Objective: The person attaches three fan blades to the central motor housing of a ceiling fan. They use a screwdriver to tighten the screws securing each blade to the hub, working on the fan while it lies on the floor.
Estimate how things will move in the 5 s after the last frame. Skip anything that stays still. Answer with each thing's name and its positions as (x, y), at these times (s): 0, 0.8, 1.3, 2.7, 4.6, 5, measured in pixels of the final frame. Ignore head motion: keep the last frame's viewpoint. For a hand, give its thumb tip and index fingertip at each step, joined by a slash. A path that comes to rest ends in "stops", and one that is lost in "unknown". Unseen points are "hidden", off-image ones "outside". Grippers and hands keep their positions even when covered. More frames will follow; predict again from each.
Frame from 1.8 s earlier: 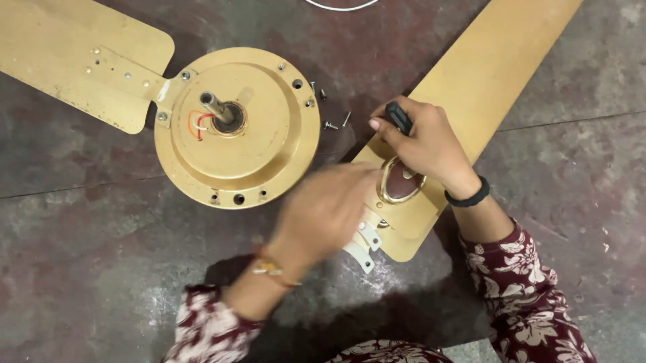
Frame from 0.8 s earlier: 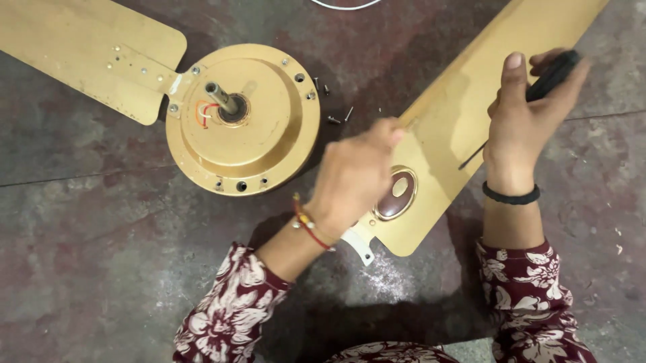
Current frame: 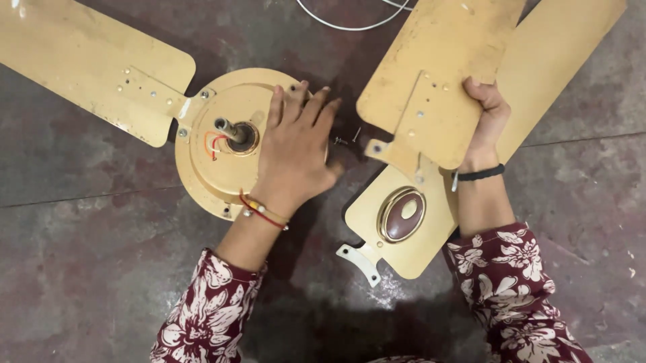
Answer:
gold fan motor housing with one blade attached: (248, 143) (229, 140) (223, 137) (236, 138) (276, 51) (295, 86)
gold fan blade with bracket: (449, 55) (452, 58) (446, 54) (466, 41) outside outside
black-handled screwdriver: (456, 177) (438, 168) (438, 166) (413, 115) (334, 44) (350, 98)
left hand: (343, 149)/(332, 93) (309, 132)/(292, 77) (354, 149)/(317, 107) (329, 184)/(294, 171) (176, 73)/(172, 63) (236, 111)/(213, 95)
right hand: (469, 84)/(464, 54) (467, 80)/(453, 62) (467, 77)/(447, 63) (440, 65)/(466, 32) outside (414, 21)/(386, 8)

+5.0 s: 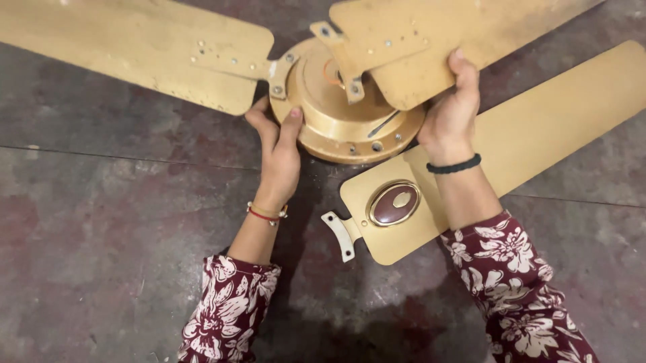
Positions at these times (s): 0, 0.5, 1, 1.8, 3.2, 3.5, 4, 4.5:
gold fan motor housing with one blade attached: (345, 101) (346, 110) (360, 112) (364, 134) (336, 127) (327, 123) (312, 128) (318, 126)
gold fan blade with bracket: (479, 25) (475, 31) (480, 36) (482, 36) (521, 60) (501, 58) (495, 60) (495, 58)
gold fan blade with maroon oval emblem: (505, 146) (505, 146) (505, 146) (505, 146) (505, 146) (505, 146) (505, 146) (524, 124)
black-handled screwdriver: (392, 118) (437, 134) (441, 141) (447, 152) (467, 137) (473, 141) (469, 139) (481, 134)
left hand: (291, 114)/(273, 99) (279, 153)/(267, 114) (266, 119)/(265, 95) (261, 68)/(243, 38) (331, 121)/(288, 90) (338, 100)/(311, 99) (316, 112)/(300, 105) (432, 200)/(416, 157)
right hand: (459, 58)/(435, 46) (459, 74)/(442, 67) (471, 82)/(456, 66) (471, 87)/(452, 69) (492, 93)/(501, 72) (489, 92)/(494, 73) (486, 95)/(493, 74) (503, 82)/(495, 71)

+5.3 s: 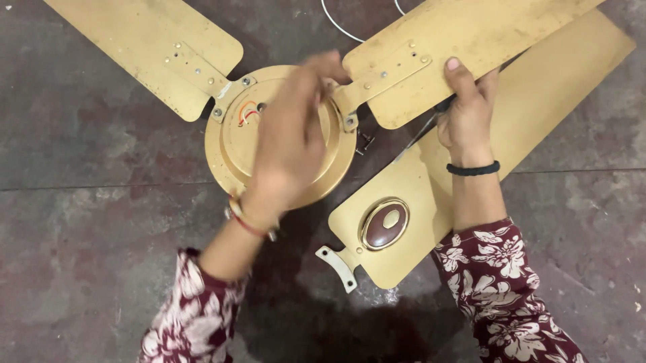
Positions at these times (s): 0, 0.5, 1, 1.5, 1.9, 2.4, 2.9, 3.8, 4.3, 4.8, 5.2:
gold fan blade with bracket: (474, 38) (482, 52) (482, 56) (482, 57) (471, 58) (469, 65) stops
black-handled screwdriver: (432, 121) (428, 137) (426, 139) (428, 138) (423, 135) stops
left hand: (307, 110)/(332, 71) (325, 78)/(329, 70) (326, 68)/(323, 48) (335, 77)/(340, 65) (338, 74)/(333, 56) (320, 61)/(319, 51) (326, 63)/(323, 57) (327, 66)/(325, 64) (328, 69)/(327, 67) stops
right hand: (453, 65)/(470, 36) (448, 86)/(464, 61) (448, 89)/(465, 65) (448, 89)/(466, 67) (442, 88)/(460, 64) (443, 89)/(460, 68) (444, 87)/(468, 63) (439, 86)/(455, 63) (442, 89)/(460, 66) stops

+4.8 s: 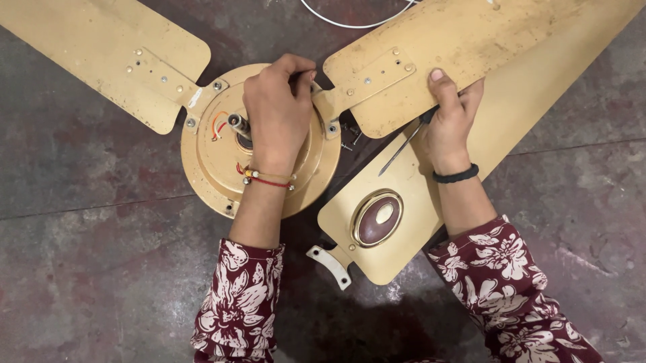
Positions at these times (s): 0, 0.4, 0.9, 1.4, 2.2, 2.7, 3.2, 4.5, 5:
left hand: (310, 70)/(309, 65) (309, 70)/(308, 67) (310, 83)/(313, 78) (310, 84)/(313, 76) (332, 88)/(323, 78) (305, 58)/(304, 49) (303, 73)/(307, 67) (319, 86)/(313, 77) (320, 84)/(302, 56)

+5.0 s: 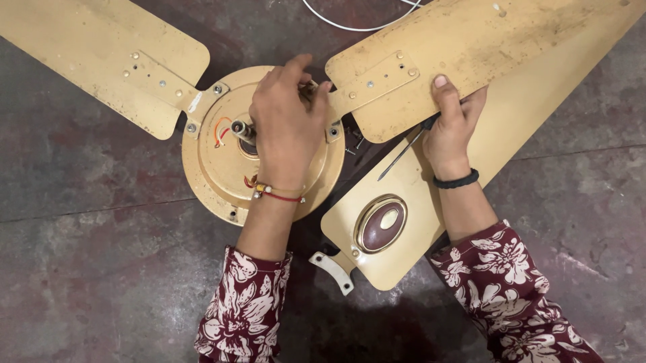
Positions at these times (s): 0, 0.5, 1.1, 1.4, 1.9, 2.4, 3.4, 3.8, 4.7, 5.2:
gold fan blade with bracket: (473, 47) (474, 48) (474, 50) (473, 49) (473, 50) (474, 49) (476, 47) (477, 47) (476, 41) (473, 33)
left hand: (324, 88)/(307, 60) (317, 92)/(308, 56) (325, 89)/(300, 47) (316, 85)/(313, 78) (310, 95)/(310, 52) (324, 96)/(298, 34) (319, 90)/(288, 38) (320, 88)/(295, 38) (377, 146)/(383, 152) (374, 104)/(402, 106)

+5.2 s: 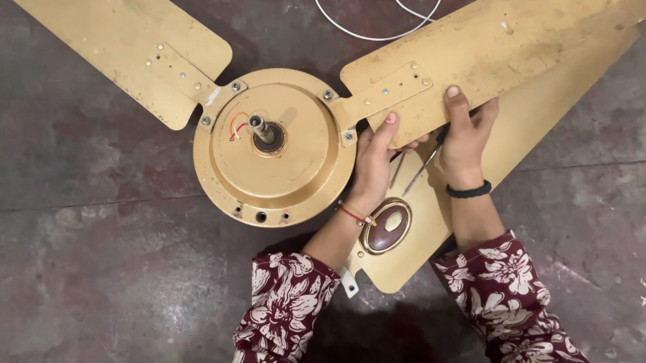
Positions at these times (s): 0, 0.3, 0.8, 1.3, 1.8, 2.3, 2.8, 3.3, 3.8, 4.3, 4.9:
gold fan blade with bracket: (487, 57) (483, 56) (489, 56) (506, 64) (515, 58) (513, 56) (515, 53) (517, 55) (513, 57) (516, 56) (527, 54)
black-handled screwdriver: (437, 146) (457, 160) (517, 173) (475, 91) (376, 56) (359, 49) (361, 46) (338, 44) (324, 44) (321, 42) (333, 48)
left hand: (392, 116)/(415, 120) (391, 118)/(417, 121) (390, 121)/(412, 122) (392, 128)/(414, 126) (396, 129)/(419, 126) (397, 126)/(421, 124) (401, 124)/(425, 127) (402, 129)/(423, 130) (400, 133)/(424, 129) (401, 133)/(425, 130) (404, 133)/(429, 135)
right hand: (454, 91)/(464, 75) (453, 90)/(451, 98) (469, 140)/(467, 140) (491, 69)/(501, 62) (394, 36)/(425, 7) (367, 28)/outside (371, 25)/outside (361, 23)/outside (322, 21)/outside (316, 37)/(310, 15) (327, 30)/outside

